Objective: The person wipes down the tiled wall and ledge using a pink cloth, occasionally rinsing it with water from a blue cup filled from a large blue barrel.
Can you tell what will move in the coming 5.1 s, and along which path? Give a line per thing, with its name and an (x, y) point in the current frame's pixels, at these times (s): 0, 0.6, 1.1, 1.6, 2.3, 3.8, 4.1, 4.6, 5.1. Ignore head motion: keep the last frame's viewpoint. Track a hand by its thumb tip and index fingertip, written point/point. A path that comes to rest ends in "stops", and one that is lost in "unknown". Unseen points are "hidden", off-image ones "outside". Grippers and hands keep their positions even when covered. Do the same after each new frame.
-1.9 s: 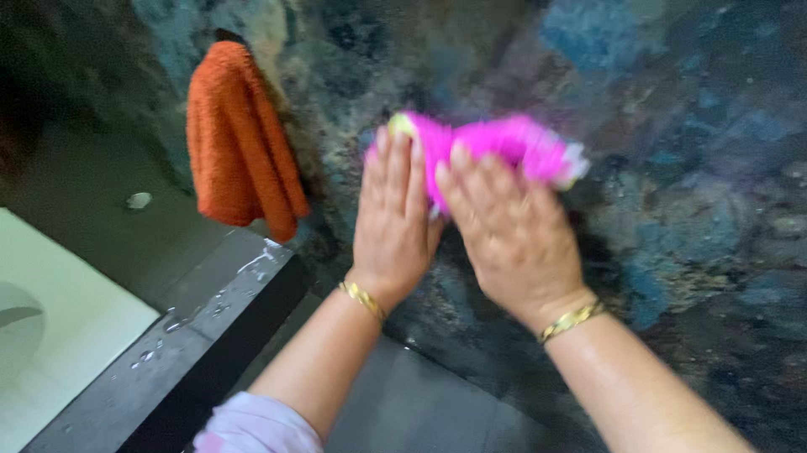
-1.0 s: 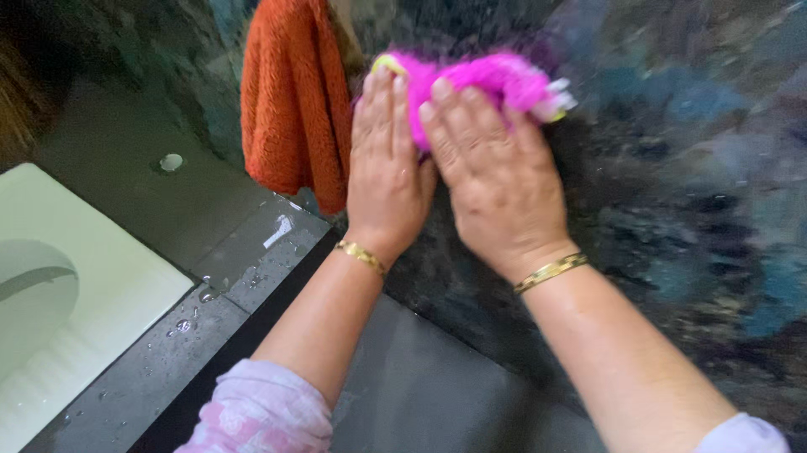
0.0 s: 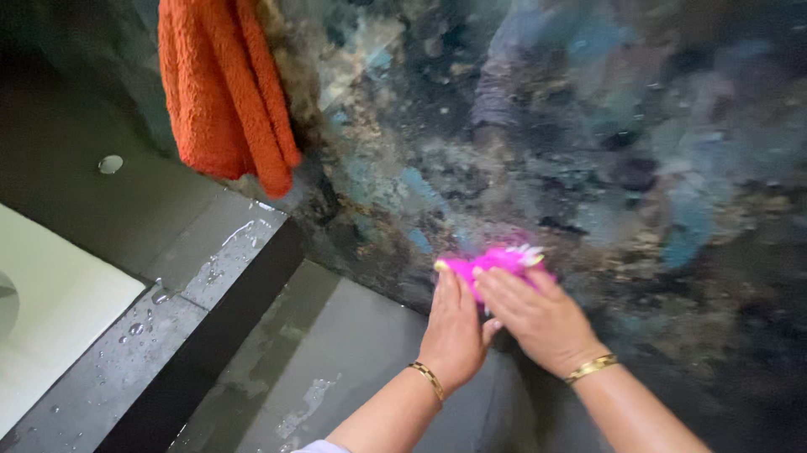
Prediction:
pink cloth: (492, 264) (686, 228) (550, 313) outside (657, 341) outside outside outside outside
left hand: (497, 322)/(459, 271) (590, 260)/(643, 206) (491, 338)/(518, 310) (769, 288)/outside (581, 341)/(636, 325) outside outside outside outside
right hand: (506, 316)/(480, 280) (639, 285)/(645, 237) (545, 353)/(541, 333) outside (623, 367)/(630, 348) outside outside outside outside

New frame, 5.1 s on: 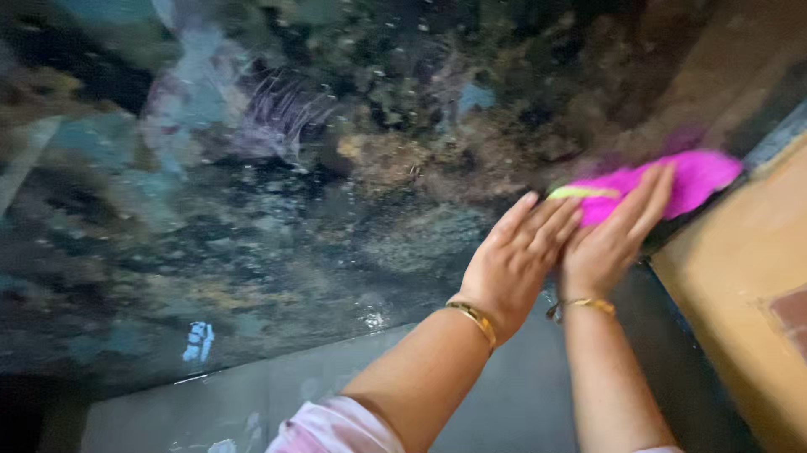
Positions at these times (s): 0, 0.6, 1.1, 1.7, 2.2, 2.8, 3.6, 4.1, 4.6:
pink cloth: (637, 189) (608, 266) (643, 343) outside (616, 366) outside (566, 291) (106, 218) outside
left hand: (540, 268)/(578, 213) (525, 296)/(547, 254) (540, 300)/(549, 259) (547, 297)/(557, 259) (572, 297)/(580, 263) (562, 297)/(568, 265) (557, 323)/(550, 278) (177, 302)/outside outside
right hand: (604, 203)/(660, 166) (599, 272)/(627, 244) (621, 365)/(664, 319) outside/(756, 451) (606, 394)/(631, 354) outside (589, 298)/(589, 285) (135, 313)/(45, 227) outside

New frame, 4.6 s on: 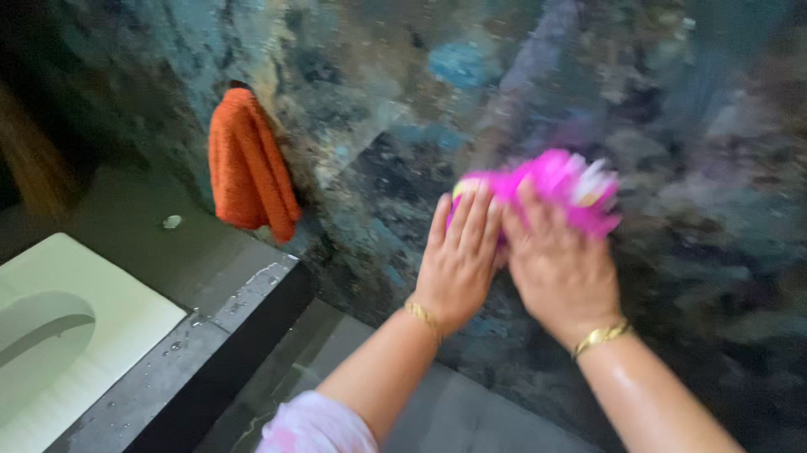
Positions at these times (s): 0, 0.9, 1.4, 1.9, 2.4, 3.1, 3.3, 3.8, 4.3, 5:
pink cloth: (542, 189) (392, 158) (432, 252) (364, 248) (373, 292) (414, 272) (395, 248) (519, 301) (522, 231) (599, 369)
left hand: (505, 249)/(496, 198) (406, 237)/(375, 193) (451, 294)/(438, 265) (376, 240)/(349, 245) (368, 281)/(369, 284) (423, 260)/(417, 260) (439, 264)/(385, 237) (533, 356)/(547, 310) (541, 269)/(547, 221) (572, 359)/(571, 322)
right hand: (519, 248)/(511, 202) (401, 209)/(372, 178) (445, 288)/(414, 263) (368, 286)/(345, 251) (390, 340)/(379, 312) (419, 307)/(414, 274) (433, 318)/(429, 284) (540, 367)/(551, 328) (621, 371)/(635, 333) (643, 392)/(649, 356)

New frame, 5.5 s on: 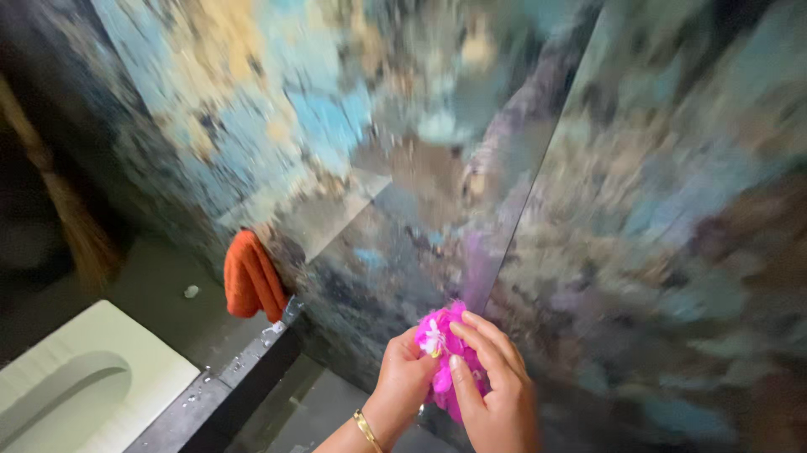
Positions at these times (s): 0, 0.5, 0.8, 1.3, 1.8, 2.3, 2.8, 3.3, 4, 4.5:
pink cloth: (450, 355) (443, 313) (395, 288) (257, 243) (151, 238) outside outside outside outside outside
left hand: (446, 350)/(453, 326) (440, 300)/(446, 283) (383, 279)/(393, 264) (245, 238)/(254, 221) (136, 230)/(136, 221) outside outside outside outside outside
right hand: (456, 361)/(458, 327) (446, 314)/(455, 281) (381, 295)/(397, 258) (223, 246)/(239, 209) (127, 242)/(117, 211) outside outside outside outside outside

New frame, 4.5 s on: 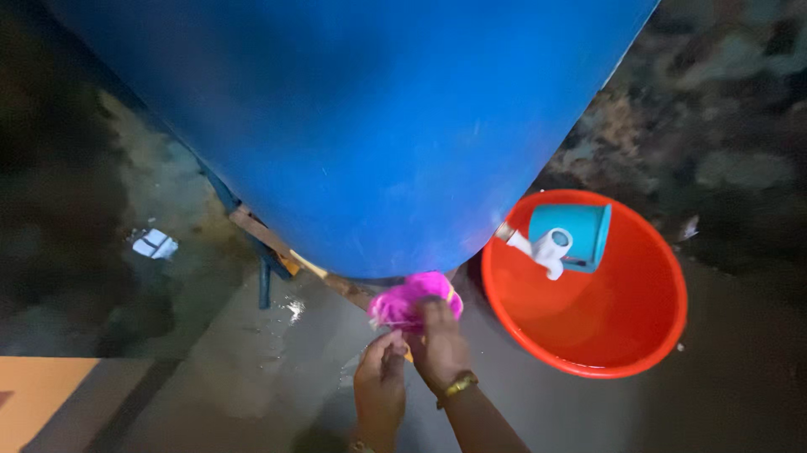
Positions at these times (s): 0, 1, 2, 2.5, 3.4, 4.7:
pink cloth: (414, 303) (395, 320) (395, 320) hidden hidden hidden
blue plastic mug: (570, 235) (681, 271) hidden hidden hidden hidden
left hand: (398, 352)/(397, 336) (545, 370)/(553, 352) (337, 373)/(356, 368) outside unknown
right hand: (410, 333)/(424, 301) (631, 286)/(627, 294) unknown

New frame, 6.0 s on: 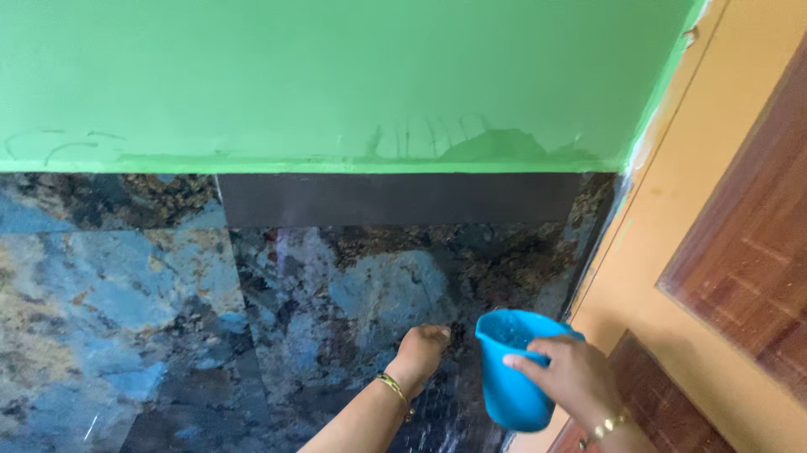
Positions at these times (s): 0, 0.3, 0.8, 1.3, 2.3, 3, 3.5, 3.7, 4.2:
blue plastic mug: (521, 369) (483, 416) (409, 271) (357, 441) (246, 432) (129, 328) (185, 442) outside outside
left hand: (448, 332)/(451, 332) (430, 348)/(436, 358) (350, 343)/(359, 348) (299, 390)/(309, 393) (205, 415)/(216, 411) outside/(164, 451) outside outside (197, 432)/(205, 448)
right hand: (506, 358)/(530, 351) (459, 381)/(483, 369) (402, 249)/(432, 238) (343, 441)/(373, 427) (231, 429)/(269, 421) (98, 298)/(150, 283) (158, 434)/(200, 417) outside outside

